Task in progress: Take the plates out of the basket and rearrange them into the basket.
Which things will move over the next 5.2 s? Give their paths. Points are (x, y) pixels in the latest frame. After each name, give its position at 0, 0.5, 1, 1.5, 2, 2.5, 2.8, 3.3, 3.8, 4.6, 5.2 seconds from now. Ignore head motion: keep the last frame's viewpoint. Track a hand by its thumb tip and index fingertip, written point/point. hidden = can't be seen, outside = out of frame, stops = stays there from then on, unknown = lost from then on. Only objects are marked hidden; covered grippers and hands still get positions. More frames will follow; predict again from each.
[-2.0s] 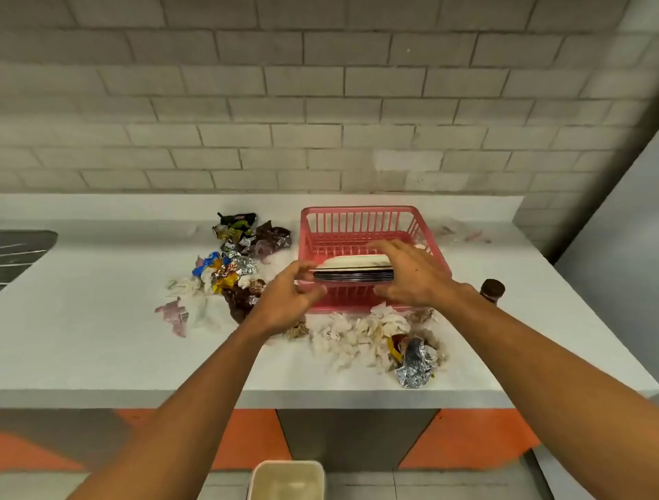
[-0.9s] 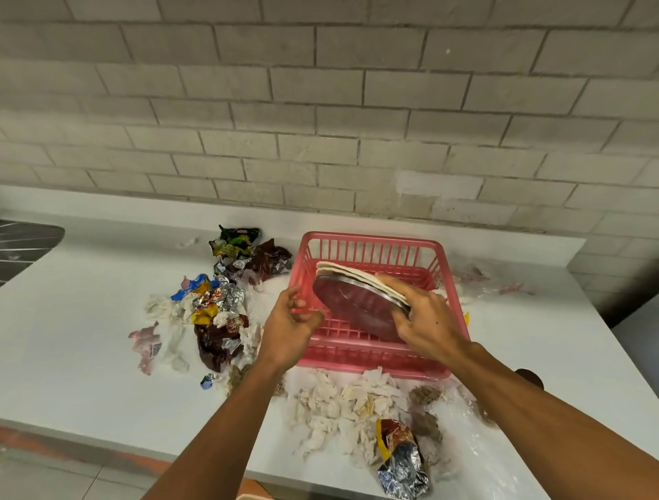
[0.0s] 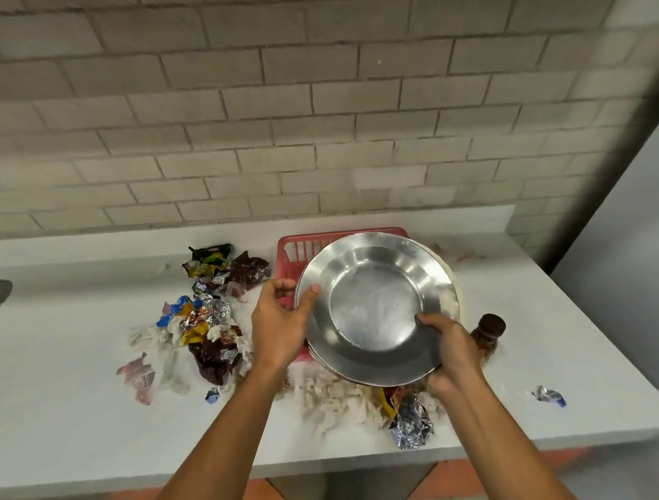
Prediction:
steel plate: (375, 307) (382, 343) (397, 256) (348, 212) (326, 254) (302, 256) (294, 255) (305, 256) (307, 262) (379, 219) (379, 219)
steel plate: hidden hidden (431, 340) (442, 264) (443, 252) (430, 252) (423, 258) (424, 259) (418, 267) (408, 274) (414, 271)
white leaf-patterned plate: hidden hidden hidden (514, 261) (516, 249) (502, 249) (492, 253) (494, 255) (488, 259) (479, 270) (448, 330)
left hand: (316, 286)/(296, 284) (316, 292)/(305, 302) (317, 230)/(310, 242) (285, 268)/(295, 253) (305, 303)/(313, 301) (289, 282)/(300, 276) (269, 266)/(288, 280) (285, 279)/(291, 279) (302, 304)/(299, 298) (414, 326)/(410, 280) (415, 320)/(422, 303)
right hand: (413, 317)/(417, 315) (450, 324)/(429, 325) (454, 298)/(443, 298) (477, 262)/(482, 266) (477, 249)/(485, 253) (464, 249)/(471, 252) (457, 254)/(464, 258) (459, 256)/(464, 258) (455, 260)/(458, 263) (450, 270)/(445, 275) (502, 258)/(462, 270)

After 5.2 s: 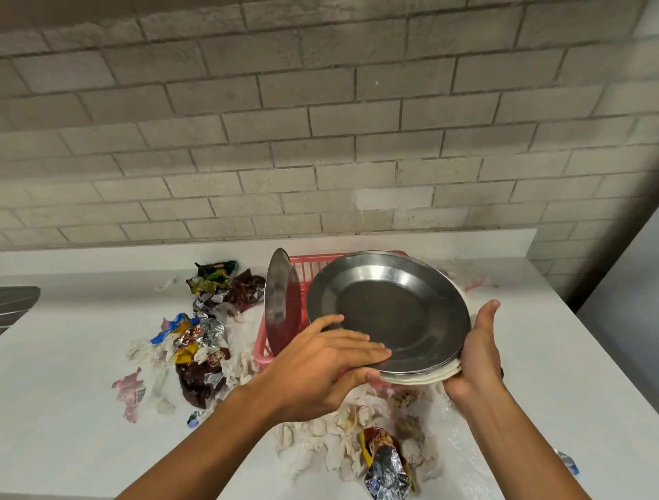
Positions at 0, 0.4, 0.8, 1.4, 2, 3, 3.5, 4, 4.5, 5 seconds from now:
steel plate: (388, 311) (387, 282) (309, 236) (310, 283) (310, 286) (311, 289) (320, 294) stops
steel plate: hidden (413, 334) (438, 288) (439, 292) (430, 294) (419, 301) (405, 306) (410, 307) (412, 307) (410, 274)
white leaf-patterned plate: (427, 377) (422, 366) (454, 353) (456, 355) (450, 356) (438, 367) (440, 374) (448, 375) (449, 367) (447, 362)
left hand: (379, 370)/(393, 349) (352, 312)/(369, 304) (274, 244)/(282, 243) (286, 283)/(293, 285) (302, 298)/(298, 300) (307, 306)/(296, 298) (412, 367)/(414, 331) (418, 365)/(421, 338) (398, 372)/(421, 352) (391, 312)/(404, 295)
right hand: (491, 300)/(447, 310) (440, 306)/(442, 314) (472, 306)/(478, 310) (478, 304)/(482, 309) (470, 302)/(475, 305) (460, 308)/(464, 308) (454, 302)/(451, 312) (489, 291)/(464, 310) (487, 294)/(467, 308) (476, 290)/(468, 303)

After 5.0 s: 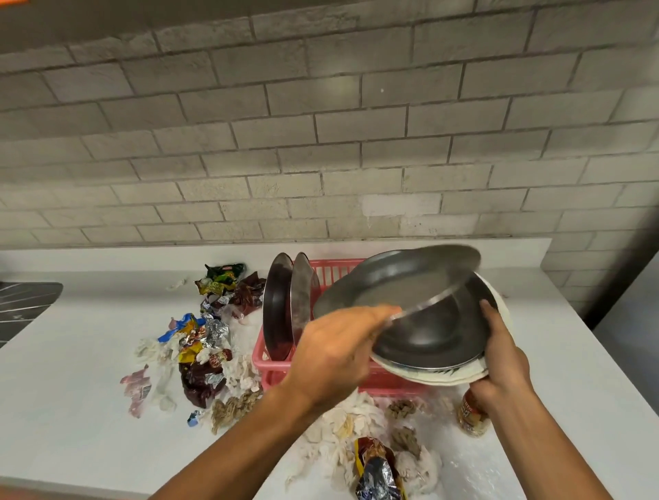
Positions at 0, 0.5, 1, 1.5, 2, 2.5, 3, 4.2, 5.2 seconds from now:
steel plate: (399, 285) (327, 270) (328, 290) (330, 289) (331, 289) (348, 296) stops
steel plate: (438, 332) (450, 301) (449, 307) (442, 311) (426, 312) (425, 311) (429, 307) (350, 277) (357, 290)
steel plate: hidden hidden hidden hidden hidden hidden (456, 358) (468, 302) (471, 303)
white leaf-patterned plate: (443, 375) (464, 367) (462, 371) (457, 375) (444, 375) (457, 377) (456, 376) (482, 364) (484, 363)
left hand: (380, 322)/(393, 306) (305, 283)/(308, 269) (315, 304)/(313, 294) (326, 319)/(312, 287) (340, 312)/(315, 281) (425, 366)/(429, 339) (408, 355)/(428, 343) (326, 292)/(324, 279) (348, 317)/(342, 281)
right hand: (474, 302)/(468, 315) (497, 311)/(502, 316) (498, 313)/(501, 319) (492, 312)/(493, 319) (501, 304)/(482, 319) (504, 301)/(481, 318) (500, 304)/(478, 317) (521, 308)/(521, 315) (530, 302)/(525, 312)

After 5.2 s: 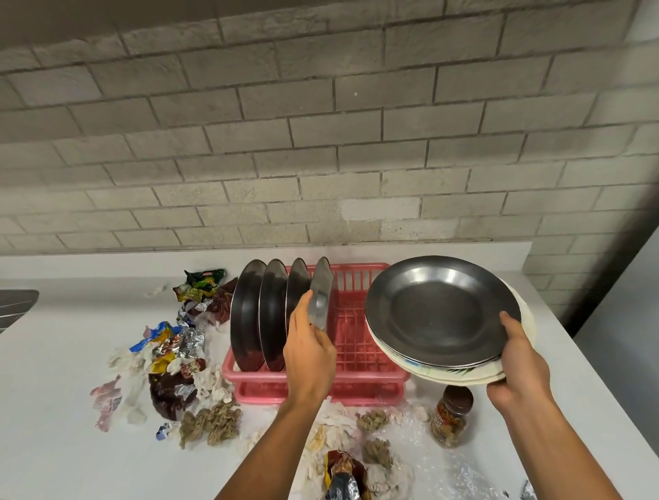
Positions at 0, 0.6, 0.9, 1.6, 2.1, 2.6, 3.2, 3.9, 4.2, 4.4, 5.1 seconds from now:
steel plate: (322, 299) (250, 313) stops
steel plate: (442, 310) (424, 318) (422, 327) (426, 320) (404, 255) (341, 285) (330, 305) (325, 304) (318, 305) (309, 309) (299, 316)
steel plate: hidden hidden hidden (447, 362) (438, 317) (460, 308) (456, 311) (447, 316) (444, 318) (443, 320) (434, 321)
white leaf-patterned plate: (453, 373) (453, 383) (455, 388) (449, 392) (455, 382) (468, 371) (467, 374) (461, 381) (461, 384) (458, 385) (452, 387)
left hand: (316, 326)/(310, 290) (418, 372)/(416, 334) (416, 381)/(421, 357) (395, 359)/(425, 332) (356, 289)/(365, 272) (327, 314)/(325, 294) (320, 325)/(316, 311) (318, 335)/(314, 328) (317, 334)/(315, 330) (304, 325)/(304, 345) (288, 332)/(283, 355)
right hand: (497, 310)/(495, 319) (490, 304)/(476, 319) (508, 308)/(477, 325) (490, 313)/(473, 329) (485, 324)/(489, 323) (513, 318)/(519, 318) (509, 319)/(515, 319) (500, 324)/(503, 324) (497, 326)/(502, 326) (497, 327)/(500, 327) (485, 326)/(490, 326)

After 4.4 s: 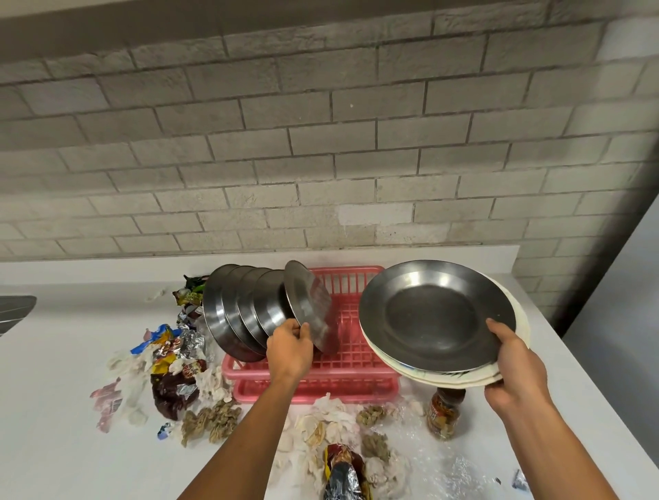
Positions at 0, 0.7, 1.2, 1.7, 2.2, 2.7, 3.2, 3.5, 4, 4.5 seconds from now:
steel plate: (310, 305) (299, 312) (299, 313) (278, 294) stops
steel plate: (436, 315) (426, 315) (417, 320) (401, 317) (391, 287) (318, 260) (319, 295) (317, 309) stops
white leaf-patterned plate: (451, 376) (445, 378) (439, 383) (433, 383) (429, 336) (451, 311) (456, 314) (454, 315) (444, 316) (436, 316)
white leaf-patterned plate: hidden hidden hidden hidden (434, 385) (464, 370) (473, 374) (474, 375) (465, 376) (453, 379)
left hand: (304, 323)/(304, 342) (288, 331)/(284, 353) (287, 324)/(281, 343) (395, 387)/(399, 348) (375, 336)/(391, 309) (298, 280)/(302, 273) (298, 307)/(300, 301) (295, 319)/(291, 315) (292, 327)/(277, 321) (303, 314)/(286, 293)
right hand: (486, 320)/(489, 321) (475, 319)/(480, 320) (469, 320)/(472, 322) (459, 309)/(454, 320) (484, 308)/(466, 321) (486, 316)/(495, 314) (495, 317)/(502, 313) (493, 318)/(501, 314) (498, 311)/(497, 314) (486, 309)/(484, 310)

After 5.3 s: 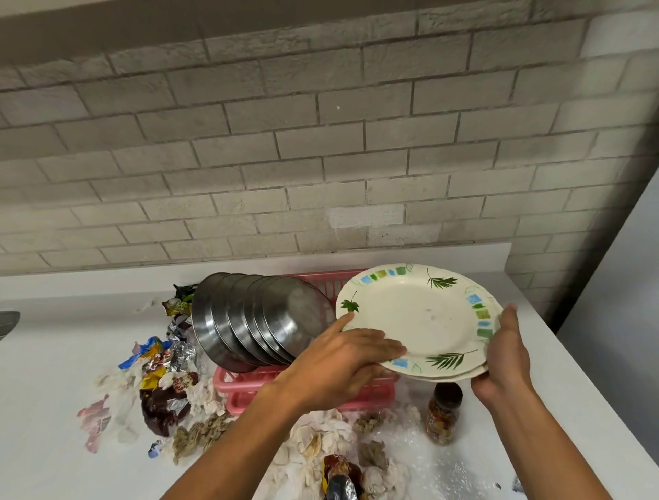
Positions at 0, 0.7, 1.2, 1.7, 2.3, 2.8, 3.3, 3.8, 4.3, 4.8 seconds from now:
white leaf-patterned plate: (418, 319) (329, 263) (328, 297) (332, 301) (316, 317) (314, 316) stops
white leaf-patterned plate: (448, 379) (470, 301) (470, 311) (473, 312) (467, 316) (455, 317) (423, 305) (368, 289) (348, 300) (323, 305)
left hand: (383, 365)/(405, 343) (308, 292)/(310, 281) (311, 310)/(314, 302) (319, 316)/(324, 312) (302, 330)/(299, 326) (299, 329)/(278, 315) (401, 364)/(414, 329) (366, 319)/(370, 316) (355, 330)/(362, 329) (330, 340)/(334, 336)
right hand: (507, 302)/(475, 306) (512, 308)/(518, 306) (511, 313)/(519, 311) (515, 315)/(521, 311) (508, 316)/(514, 313) (498, 314)/(501, 309) (462, 294)/(459, 286) (358, 276)/(380, 254) (334, 288)/(349, 272) (306, 318)/(322, 280)

